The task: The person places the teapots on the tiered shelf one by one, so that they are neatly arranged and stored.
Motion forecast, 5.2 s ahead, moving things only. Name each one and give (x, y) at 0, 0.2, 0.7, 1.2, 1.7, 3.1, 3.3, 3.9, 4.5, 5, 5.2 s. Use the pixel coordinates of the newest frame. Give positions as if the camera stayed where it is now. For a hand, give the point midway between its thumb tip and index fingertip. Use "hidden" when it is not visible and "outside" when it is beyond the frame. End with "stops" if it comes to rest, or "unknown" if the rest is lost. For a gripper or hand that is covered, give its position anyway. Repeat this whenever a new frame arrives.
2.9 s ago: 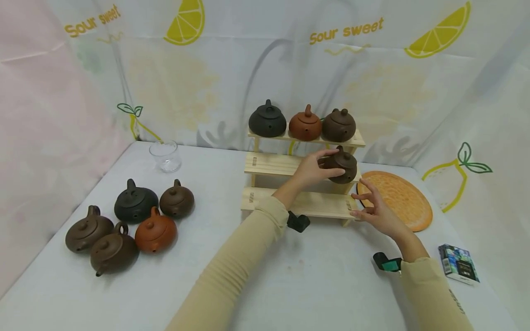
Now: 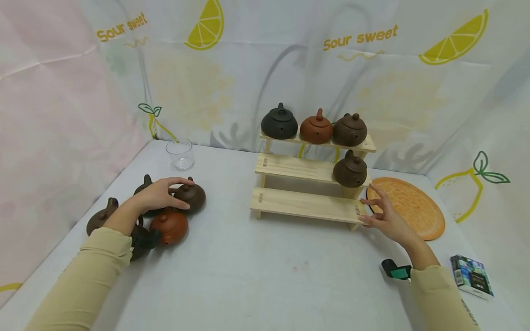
brown clay teapot: (190, 198) (190, 197) (191, 198) (190, 190) (202, 179) (279, 170) (291, 169) (311, 166) (316, 164) stops
left hand: (187, 195) (188, 196) (190, 197) (190, 190) (202, 179) (282, 172) (294, 170) (314, 166) stops

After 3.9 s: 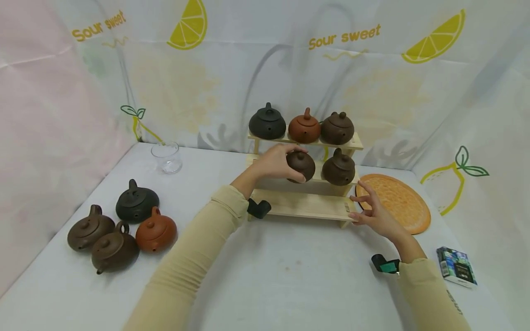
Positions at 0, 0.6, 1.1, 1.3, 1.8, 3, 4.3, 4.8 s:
orange-red clay teapot: (156, 232) (156, 232) (156, 232) (156, 232) (156, 232) (156, 232) (157, 233) (179, 232)
left hand: (303, 165) (306, 161) (306, 162) (304, 162) (286, 166) (193, 183) (160, 240) (183, 239)

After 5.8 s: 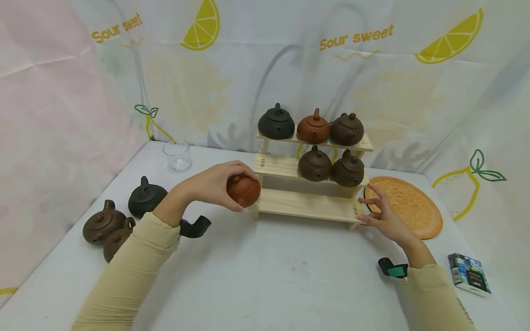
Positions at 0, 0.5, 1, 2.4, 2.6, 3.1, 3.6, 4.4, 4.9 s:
orange-red clay teapot: (243, 188) (267, 173) (277, 166) (277, 160) stops
black clay teapot: (147, 200) (147, 200) (147, 200) (147, 200) (147, 200) (147, 200) (148, 200) (175, 189) (183, 188)
left hand: (245, 196) (270, 179) (278, 168) (240, 158) (214, 156) (165, 164) (149, 172) (168, 180) (177, 178)

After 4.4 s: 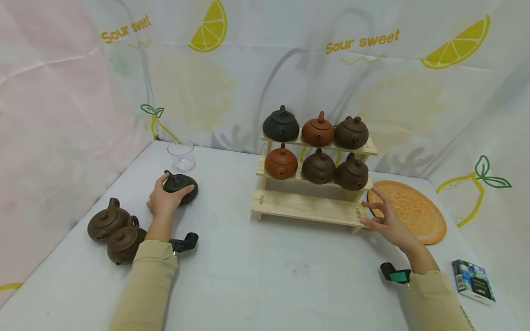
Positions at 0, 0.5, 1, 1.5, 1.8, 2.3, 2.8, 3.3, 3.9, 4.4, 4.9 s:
black clay teapot: (180, 188) (187, 187) (203, 188) (227, 193) (240, 198) (263, 208) (293, 214) (319, 213) (337, 215) (345, 215) (344, 208)
left hand: (173, 180) (181, 178) (198, 178) (224, 184) (239, 191) (263, 201) (296, 208) (323, 208) (343, 210) (349, 209) (347, 201)

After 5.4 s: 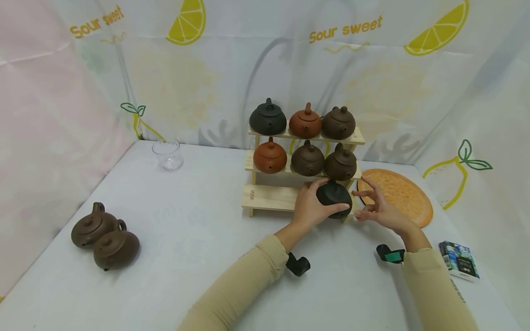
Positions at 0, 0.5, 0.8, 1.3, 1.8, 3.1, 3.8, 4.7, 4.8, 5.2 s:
wide brown clay teapot: (94, 228) (94, 228) (94, 228) (94, 228) (94, 228) (94, 228) (92, 228) (112, 197) (122, 194) (156, 191)
left hand: (333, 191) (298, 191) (269, 189) (221, 186) (162, 193) (85, 229) (88, 227) (105, 195) (115, 193) (152, 190)

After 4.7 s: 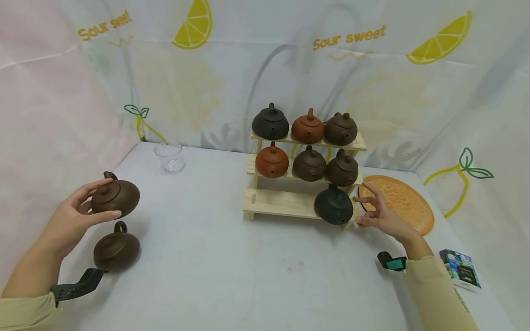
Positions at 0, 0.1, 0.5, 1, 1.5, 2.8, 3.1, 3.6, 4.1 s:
wide brown clay teapot: (115, 198) (125, 195) (159, 192) (197, 195) (230, 203) (290, 206) (296, 205) (302, 203) (307, 205)
left hand: (107, 195) (117, 194) (154, 191) (195, 195) (227, 205) (292, 210) (300, 208) (306, 204) (309, 205)

